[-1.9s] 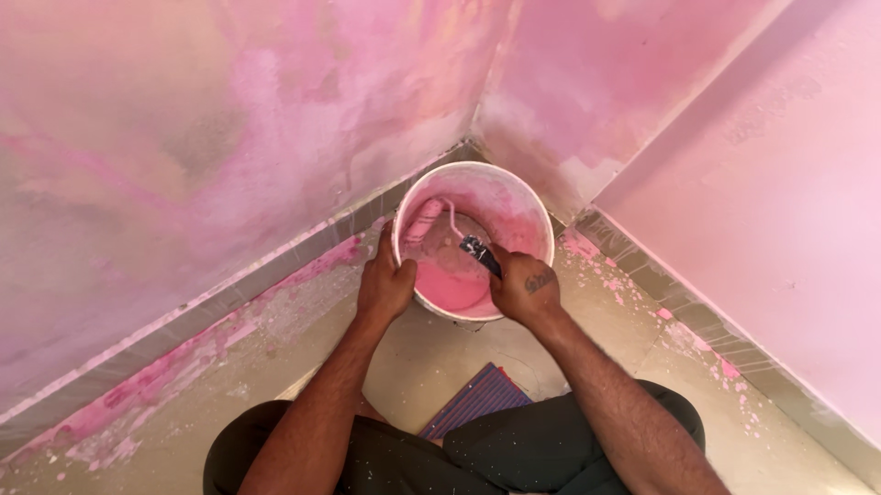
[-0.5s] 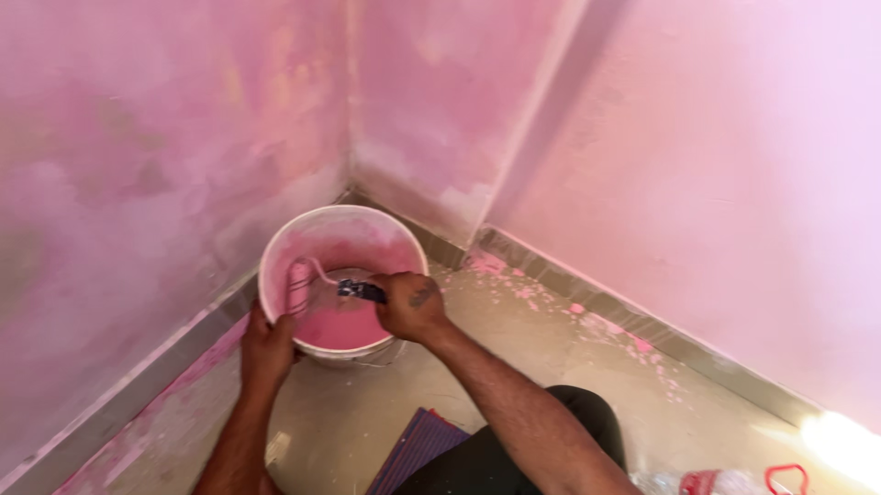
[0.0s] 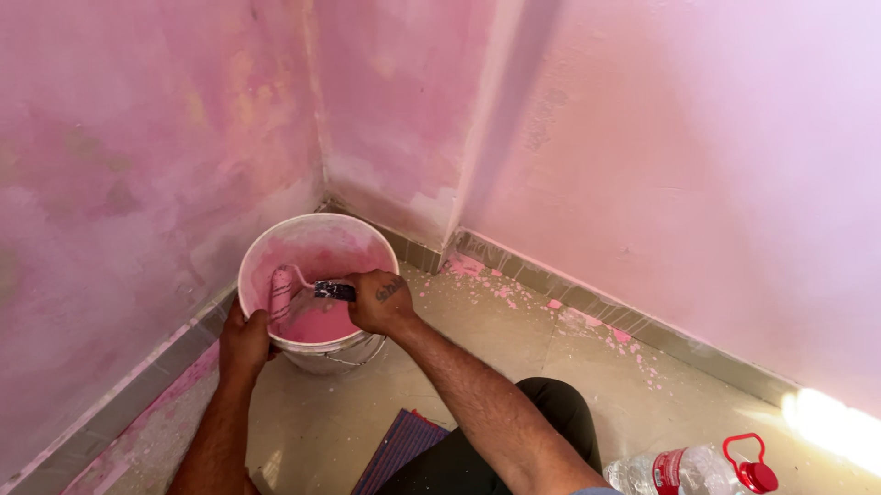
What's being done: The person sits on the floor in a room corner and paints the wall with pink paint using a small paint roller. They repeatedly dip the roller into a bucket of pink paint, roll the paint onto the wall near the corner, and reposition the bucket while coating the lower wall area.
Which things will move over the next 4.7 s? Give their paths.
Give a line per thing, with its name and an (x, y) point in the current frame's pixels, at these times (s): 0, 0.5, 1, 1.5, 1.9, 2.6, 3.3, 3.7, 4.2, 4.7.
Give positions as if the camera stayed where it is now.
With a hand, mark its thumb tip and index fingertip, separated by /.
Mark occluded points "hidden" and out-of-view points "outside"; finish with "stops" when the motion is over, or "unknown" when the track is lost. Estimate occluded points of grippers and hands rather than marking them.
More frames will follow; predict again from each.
white paint bucket: (318, 292) (326, 292) (334, 297) (333, 300) (326, 300) (322, 307) (337, 307) (341, 301) (330, 281) (327, 283)
small paint roller with black handle: (304, 285) (310, 286) (309, 292) (318, 296) (299, 293) (314, 278) (313, 282) (341, 277) (351, 260) (340, 261)
left hand: (263, 310)/(256, 286) (270, 293)/(269, 279) (275, 295)/(199, 280) (292, 287)/(249, 250) (241, 283)/(244, 291) (237, 284)/(214, 284) (336, 293)/(325, 308) (306, 308)/(299, 305) (322, 297)/(320, 295) (319, 282)/(317, 279)
right hand: (355, 301)/(343, 289) (359, 293)/(347, 283) (360, 303)/(350, 292) (355, 301)/(344, 292) (353, 301)/(341, 290) (357, 303)/(354, 289) (343, 342)/(363, 294) (349, 331)/(358, 335) (321, 339)/(345, 333) (321, 341)/(347, 334)

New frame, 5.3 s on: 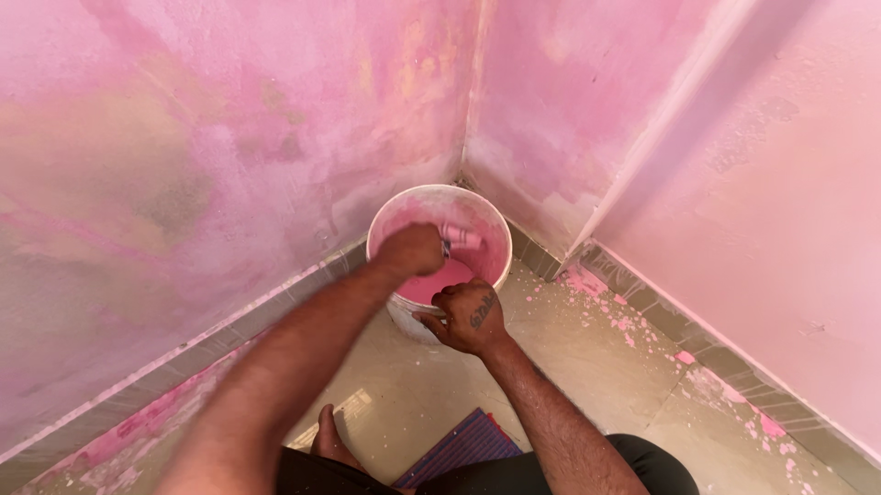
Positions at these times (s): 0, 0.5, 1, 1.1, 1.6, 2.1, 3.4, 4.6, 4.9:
white paint bucket: (439, 261) (437, 259) (440, 263) (437, 265) (433, 275) (433, 276) (433, 275) (430, 278) (427, 279)
small paint roller with black handle: (454, 243) (452, 255) (444, 230) (441, 234) (401, 233) (399, 248) (408, 222) (359, 265) (366, 264)
left hand: (437, 258)/(460, 247) (430, 266)/(434, 259) (413, 246)/(406, 246) (417, 249)/(405, 252) (377, 290)/(372, 274) (366, 305)/(363, 278) (380, 273)/(379, 249) (323, 322)/(322, 298) (334, 318)/(332, 295)
right hand: (417, 318)/(442, 318) (415, 316)/(441, 317) (415, 318)/(441, 318) (414, 319)/(441, 319) (409, 328)/(433, 321) stops

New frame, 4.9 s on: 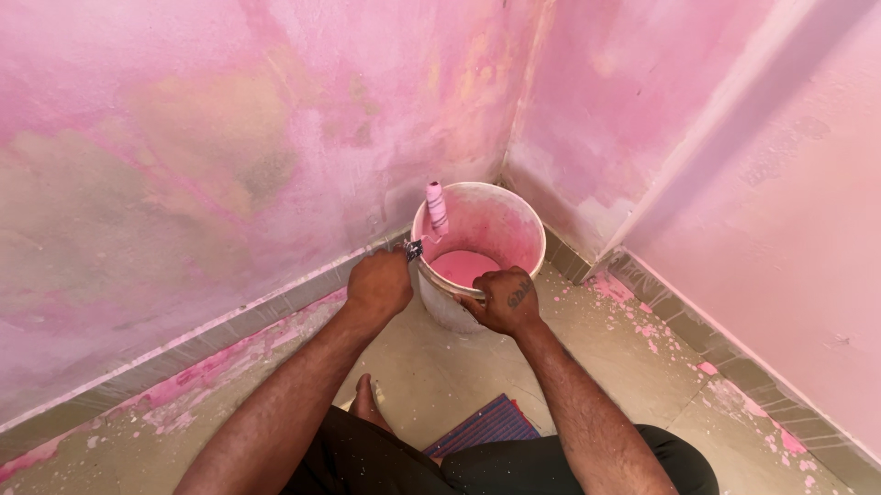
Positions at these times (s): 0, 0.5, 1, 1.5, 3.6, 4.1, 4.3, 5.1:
white paint bucket: (478, 254) (477, 248) (477, 251) (477, 251) (468, 232) (466, 239) (465, 241) (472, 232)
small paint roller with black handle: (427, 237) (437, 215) (439, 217) (444, 210) hidden (361, 54) (307, 86) (480, 83)
left hand: (397, 279)/(395, 261) (419, 240)/(419, 238) (420, 241)/(420, 242) (426, 235)/(421, 225) outside (320, 119)/(302, 104) (258, 148)/(233, 140) (444, 102)/(440, 103)
right hand: (458, 298)/(481, 297) (455, 292)/(478, 293) (455, 294)/(477, 294) (455, 295)/(477, 295) (446, 277)/(468, 278) (444, 282)/(465, 282) (443, 283)/(465, 283) (452, 275)/(473, 277)

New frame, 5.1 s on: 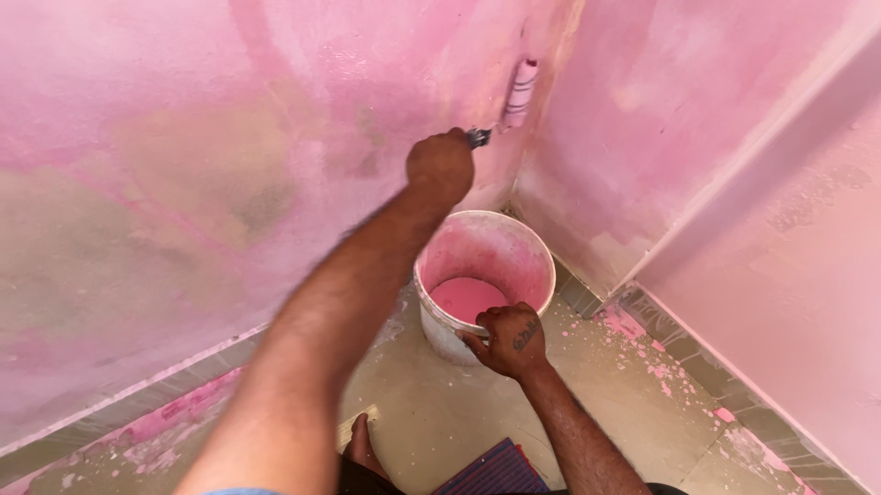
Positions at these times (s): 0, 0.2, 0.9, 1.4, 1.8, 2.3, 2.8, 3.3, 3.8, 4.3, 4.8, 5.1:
white paint bucket: (485, 285) (485, 286) (474, 304) (461, 287) (448, 285) (464, 293) stops
small paint roller with black handle: (498, 127) (500, 128) (393, 171) (428, 203) (450, 160) (429, 131) (492, 92) (420, 186) (429, 187) (473, 163) (432, 221) (389, 244)
left hand: (458, 146)/(454, 145) (460, 149)/(453, 143) (363, 230)/(341, 223) (407, 271)/(380, 239) (404, 282)/(390, 244) (412, 299)/(386, 281) (411, 299)/(390, 286) stops
right hand: (461, 334)/(484, 336) (461, 334)/(486, 336) (451, 354)/(474, 350) (430, 274)/(425, 281) (431, 214)/(431, 221) (419, 190)/(425, 209) (470, 131)/(466, 160) (411, 221)/(406, 243) (422, 227)/(417, 244) (464, 194)/(459, 211) (449, 277)/(461, 275) (428, 276)/(442, 268)

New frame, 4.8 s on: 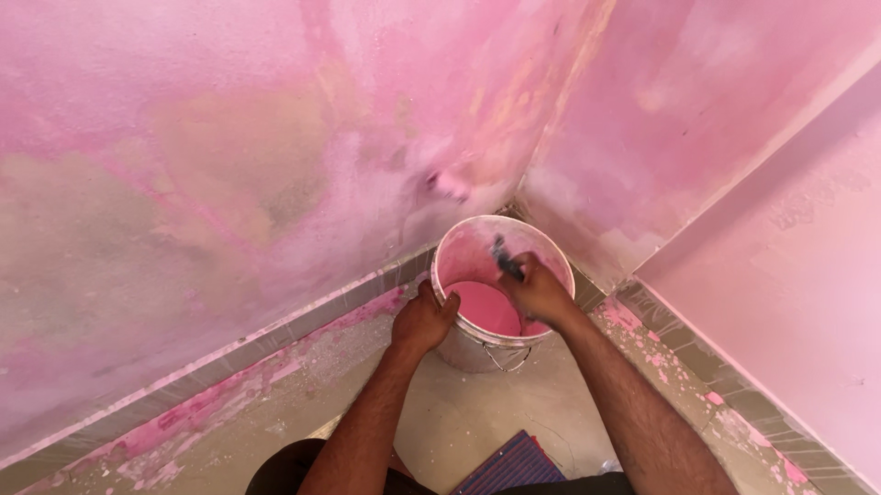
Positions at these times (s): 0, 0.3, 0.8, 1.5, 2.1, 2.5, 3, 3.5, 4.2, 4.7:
small paint roller with black handle: (479, 217) (435, 240) (488, 150) (515, 197) (532, 134) (553, 115) (504, 202) (522, 137) (490, 176) (483, 199)
right hand: (498, 274)/(506, 272) (477, 273)/(488, 265) (541, 177)/(535, 150) (552, 217)/(550, 201) (585, 157)/(590, 142) (606, 149)/(606, 134) (529, 214)/(537, 205) (569, 152)/(573, 139) (530, 193)/(534, 178) (516, 210)/(519, 197)

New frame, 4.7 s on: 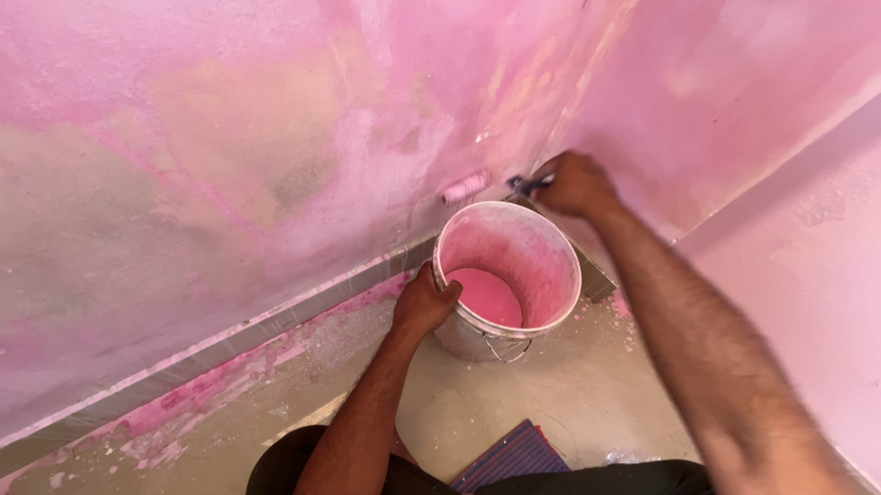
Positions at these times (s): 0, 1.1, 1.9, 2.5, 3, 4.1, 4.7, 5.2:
small paint roller with black handle: (498, 183) (558, 114) (576, 98) (553, 138) (553, 137) (553, 148) (555, 155) (546, 254)
right hand: (533, 196)/(536, 182) (611, 157)/(611, 138) (627, 143)/(634, 118) (590, 181)/(597, 161) (591, 187)/(597, 164) (584, 197)/(594, 176) (581, 211)/(594, 194) (598, 296)/(601, 274)

